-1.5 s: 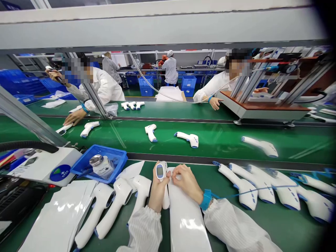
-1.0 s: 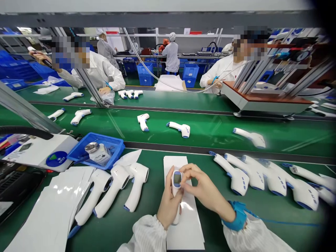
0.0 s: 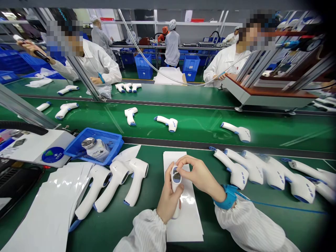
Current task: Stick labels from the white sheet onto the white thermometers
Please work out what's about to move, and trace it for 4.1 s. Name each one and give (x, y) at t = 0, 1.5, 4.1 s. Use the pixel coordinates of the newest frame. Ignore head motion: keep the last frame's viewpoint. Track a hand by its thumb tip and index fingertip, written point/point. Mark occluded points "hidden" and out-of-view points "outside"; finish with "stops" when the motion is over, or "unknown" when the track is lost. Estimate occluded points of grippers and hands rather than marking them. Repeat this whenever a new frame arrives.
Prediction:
white infrared thermometer: (176, 186) (166, 181) (170, 189)
white infrared thermometer: (167, 123) (167, 123) (275, 224)
white infrared thermometer: (238, 132) (238, 132) (334, 244)
left hand: (182, 181)/(173, 163) (165, 169)/(165, 163) (166, 170)/(165, 161)
right hand: (179, 169)/(180, 171) (163, 152)/(165, 152) (245, 205)/(246, 196)

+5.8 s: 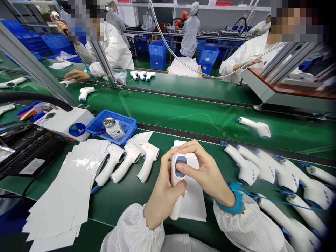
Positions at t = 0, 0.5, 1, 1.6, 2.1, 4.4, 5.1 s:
white infrared thermometer: (177, 181) (176, 181) (180, 182) (182, 109) stops
white infrared thermometer: (256, 127) (256, 127) (256, 127) (256, 127) (217, 120) (117, 207) (190, 173)
left hand: (186, 181)/(177, 151) (184, 185)/(173, 151) (187, 189)/(179, 154) (175, 154)/(169, 143) (169, 145)/(163, 135) (127, 183)/(109, 165) (191, 163)/(179, 148)
right hand: (178, 163)/(178, 156) (174, 169)/(172, 155) (187, 159)/(181, 157) (186, 119)/(191, 115) (209, 128)/(209, 120) (195, 178)/(194, 173) (198, 180)/(198, 183)

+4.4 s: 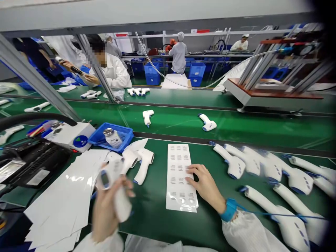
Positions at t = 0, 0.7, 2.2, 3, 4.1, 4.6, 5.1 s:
white infrared thermometer: (114, 188) (175, 163) (174, 153) (174, 154) (169, 145) (170, 108) (170, 108)
white infrared thermometer: (208, 123) (208, 123) (208, 123) (208, 123) (208, 123) (208, 123) (154, 116)
left hand: (123, 178)/(109, 166) (181, 162)/(171, 150) (181, 169)/(174, 151) (178, 163)/(172, 152) (176, 164)/(166, 145) (170, 161)/(172, 154) (147, 155)/(143, 147)
right hand: (187, 176)/(186, 173) (190, 178)/(190, 181) (178, 153)/(179, 155) (178, 154)/(178, 155) (173, 168)/(173, 153) (157, 118)/(167, 116) (161, 122)/(161, 115)

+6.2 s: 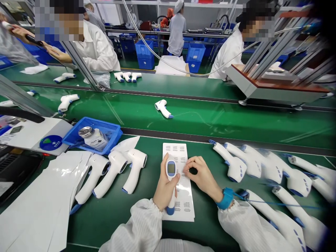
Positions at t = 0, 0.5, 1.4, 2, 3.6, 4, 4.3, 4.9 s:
white infrared thermometer: (171, 181) (172, 181) (172, 180) (171, 180) hidden (167, 138) (173, 115) (173, 115)
white infrared thermometer: (233, 164) (233, 164) (233, 164) (233, 164) (233, 164) (233, 164) (233, 164) (167, 178)
right hand: (185, 171)/(186, 174) (178, 173)/(178, 175) (175, 163)/(175, 165) (175, 163)/(175, 164) (170, 179)/(165, 157) (171, 148)/(171, 140) (200, 137)/(200, 130) (175, 208)/(163, 193)

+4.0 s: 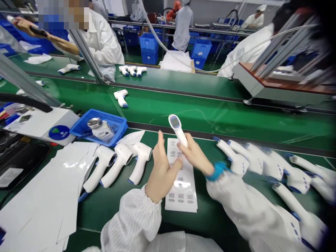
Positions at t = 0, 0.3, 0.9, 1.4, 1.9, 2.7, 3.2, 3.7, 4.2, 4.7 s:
white infrared thermometer: (178, 130) (185, 107) stops
white infrared thermometer: (235, 159) (235, 159) (173, 171) (175, 170) (175, 168) stops
left hand: (180, 157)/(163, 133) (171, 162)/(170, 151) (183, 159)/(174, 145) (184, 161)/(171, 146) (183, 160)/(170, 146) (182, 161)/(170, 147) (182, 163)/(172, 147) (181, 168)/(172, 147) (179, 168)/(172, 147) (176, 163)/(170, 148)
right hand: (176, 142)/(176, 135) (203, 133)/(204, 126) (180, 199)/(169, 184) (191, 162)/(190, 158) (188, 150)/(186, 152) (189, 157)/(189, 161) (181, 161)/(180, 163) (177, 154)/(178, 156) stops

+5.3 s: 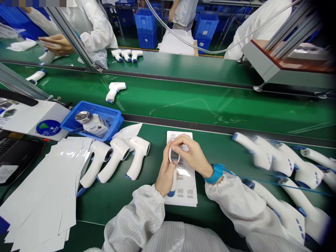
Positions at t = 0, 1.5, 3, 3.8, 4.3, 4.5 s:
white infrared thermometer: (174, 166) (139, 90) stops
white infrared thermometer: (257, 150) (170, 169) (174, 158) stops
left hand: (175, 159)/(167, 141) (180, 155)/(167, 140) (183, 153)/(172, 136) (181, 155)/(171, 135) (177, 151)/(170, 136) (177, 151)/(169, 137)
right hand: (173, 148)/(173, 148) (173, 202)/(166, 192) (180, 150)/(180, 152) (177, 142)/(178, 145) stops

